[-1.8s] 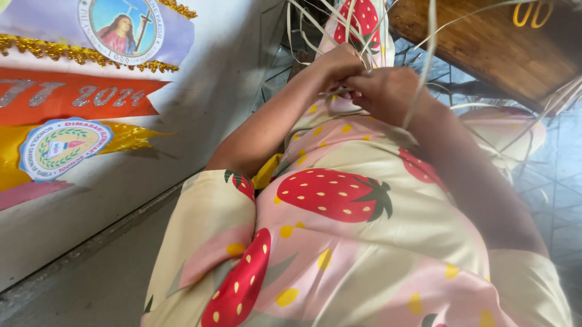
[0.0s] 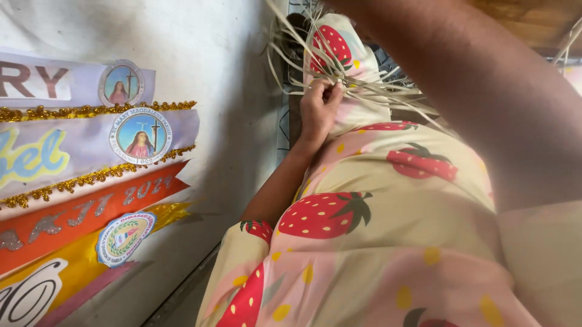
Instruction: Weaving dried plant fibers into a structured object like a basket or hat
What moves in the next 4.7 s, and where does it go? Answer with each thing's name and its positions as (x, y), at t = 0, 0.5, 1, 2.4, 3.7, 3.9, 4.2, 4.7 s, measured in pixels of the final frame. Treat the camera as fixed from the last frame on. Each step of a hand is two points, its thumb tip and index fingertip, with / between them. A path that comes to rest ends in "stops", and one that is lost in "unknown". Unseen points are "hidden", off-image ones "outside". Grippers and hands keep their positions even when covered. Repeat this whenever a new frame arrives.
partly woven fiber piece: (340, 84) (345, 70) (345, 80) (353, 87) (359, 75) (377, 80) (381, 91) (364, 86)
left hand: (344, 89)/(337, 90) (347, 86)/(342, 87) (340, 84)/(337, 96) (367, 104)/(359, 97) (333, 39)/(355, 11) (378, 84)/(385, 54) (378, 97)/(383, 70) (359, 80)/(361, 62)

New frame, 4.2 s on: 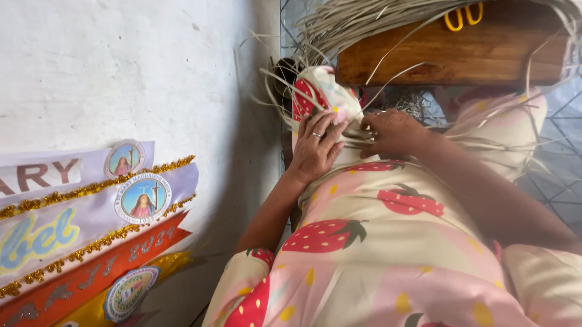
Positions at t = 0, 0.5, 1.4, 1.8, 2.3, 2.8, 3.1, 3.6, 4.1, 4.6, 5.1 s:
partly woven fiber piece: (347, 134) (330, 133) (341, 131) (346, 140) (352, 134) stops
tied bundle of dried fiber strips: (400, 11) (400, 11) (400, 11) (472, 3) (473, 10) (483, 6) (488, 6) outside outside stops
single dried fiber strip: hidden hidden hidden hidden hidden hidden hidden (323, 21) (425, 39) (364, 121) (317, 86)
left hand: (343, 142)/(344, 119) (322, 132)/(321, 117) (352, 142)/(350, 127) (360, 139)/(356, 131) (353, 78)/(361, 69) (380, 33)/(390, 29) (392, 19)/(400, 19) outside (408, 40)/(424, 25) (350, 126)/(352, 128) (169, 127)/(170, 122)
right hand: (362, 157)/(366, 127) (361, 151)/(364, 132) (416, 95)/(401, 69) (444, 9)/outside (486, 19)/outside (497, 15)/outside (499, 17)/outside (507, 0)/outside (426, 48)/(419, 36) (372, 123)/(378, 120) (490, 57)/(485, 53)

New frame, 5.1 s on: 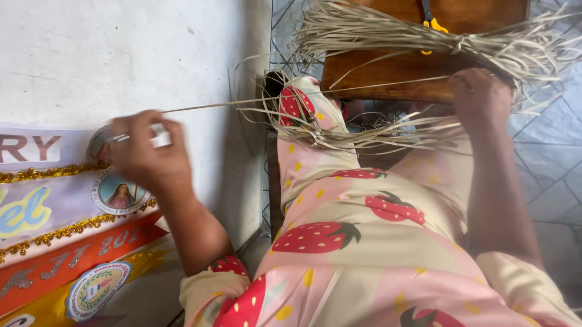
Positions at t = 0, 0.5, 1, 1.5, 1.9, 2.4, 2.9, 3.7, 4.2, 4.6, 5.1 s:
partly woven fiber piece: (315, 134) (315, 134) (315, 134) (315, 134) (315, 134) (315, 134) (298, 142) (312, 139) (301, 143) (298, 143) (295, 143)
single dried fiber strip: (305, 94) (350, 105) (327, 107) (323, 139) (339, 136) (302, 163) (284, 123) hidden hidden hidden hidden
left hand: (156, 120)/(158, 114) (333, 123)/(336, 117) (263, 95)/(263, 89) (271, 134)/(275, 111) (323, 150)/(334, 145) (250, 90)/(257, 84) (220, 85)/(226, 82) (308, 138)/(307, 135) (307, 145)/(302, 142) (290, 161)/(283, 157) (304, 145)/(298, 145)
right hand: (459, 81)/(454, 77) (389, 100)/(379, 95) (385, 123)/(380, 125) (366, 135)/(356, 130) (341, 132)/(331, 126) (330, 200)/(333, 197) (371, 180)/(346, 164) (339, 128)/(339, 123) (320, 138)/(312, 136) stops

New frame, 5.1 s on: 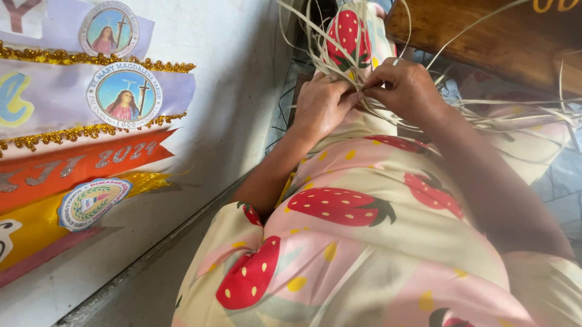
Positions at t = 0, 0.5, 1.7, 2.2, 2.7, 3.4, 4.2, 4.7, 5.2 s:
partly woven fiber piece: (359, 91) (361, 92) (365, 91) (366, 90) (368, 91) (366, 95) (369, 97) (367, 98) (373, 95)
left hand: (357, 97)/(349, 94) (356, 96)/(355, 91) (358, 93)/(357, 90) (355, 98)/(359, 93) (360, 100)/(358, 89) (357, 102)/(356, 95) (360, 103)/(356, 101) (356, 100)/(354, 96) (358, 105)/(360, 100)
right hand: (372, 94)/(370, 87) (369, 96)/(368, 89) (367, 101)/(370, 93) (368, 101)/(369, 95) (369, 99)/(371, 92) (370, 97)/(370, 90) (370, 112)/(374, 103) (375, 104)/(377, 102) (381, 82)/(385, 78)

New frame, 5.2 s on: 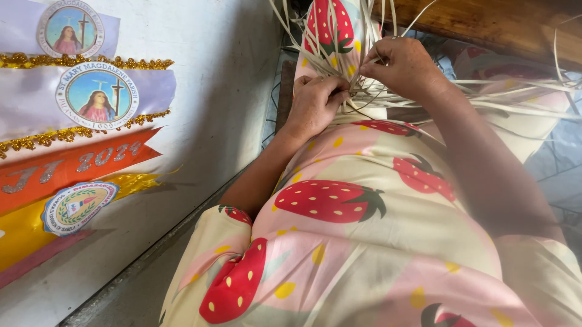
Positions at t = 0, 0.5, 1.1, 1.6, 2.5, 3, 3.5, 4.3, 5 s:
partly woven fiber piece: (356, 84) (356, 85) (354, 85) (352, 87) (348, 83) (346, 83) (351, 83) (343, 83) (335, 83)
left hand: (345, 96)/(346, 91) (349, 100)/(347, 91) (345, 90)/(346, 89) (345, 96)/(342, 93) (343, 92)/(338, 86) (344, 91)/(338, 80) (349, 94)/(345, 84) (340, 91)/(339, 86) (345, 91)/(337, 92)
right hand: (366, 71)/(371, 66) (357, 62)/(360, 59) (369, 97)/(366, 88) (401, 91)/(387, 75) (371, 69)/(387, 73) (447, 73)/(458, 52) (365, 52)/(374, 50) (355, 89)/(346, 83) (343, 83)/(336, 69)

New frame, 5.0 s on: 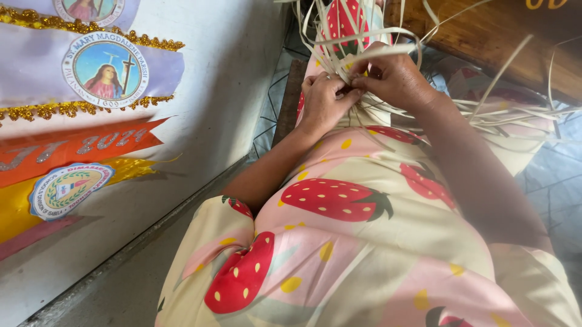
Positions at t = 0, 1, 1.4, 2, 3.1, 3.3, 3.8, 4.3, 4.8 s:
partly woven fiber piece: (352, 84) (353, 87) (351, 71) (356, 72) (353, 82) (354, 79) (355, 80) (357, 82) (354, 89)
left hand: (361, 94)/(352, 94) (360, 96)/(358, 90) (349, 78)/(348, 76) (352, 75)/(352, 76) (333, 87)/(322, 93) (348, 88)/(347, 74) (347, 88)/(348, 83) (347, 85)/(350, 81) (351, 87)/(351, 87)
right hand: (361, 86)/(356, 70) (367, 88)/(365, 70) (461, 18)/outside (409, 96)/(413, 99) (362, 83)/(360, 78) (363, 84)/(362, 79) (363, 83)/(360, 78) (365, 88)/(367, 80) (348, 115)/(358, 115)

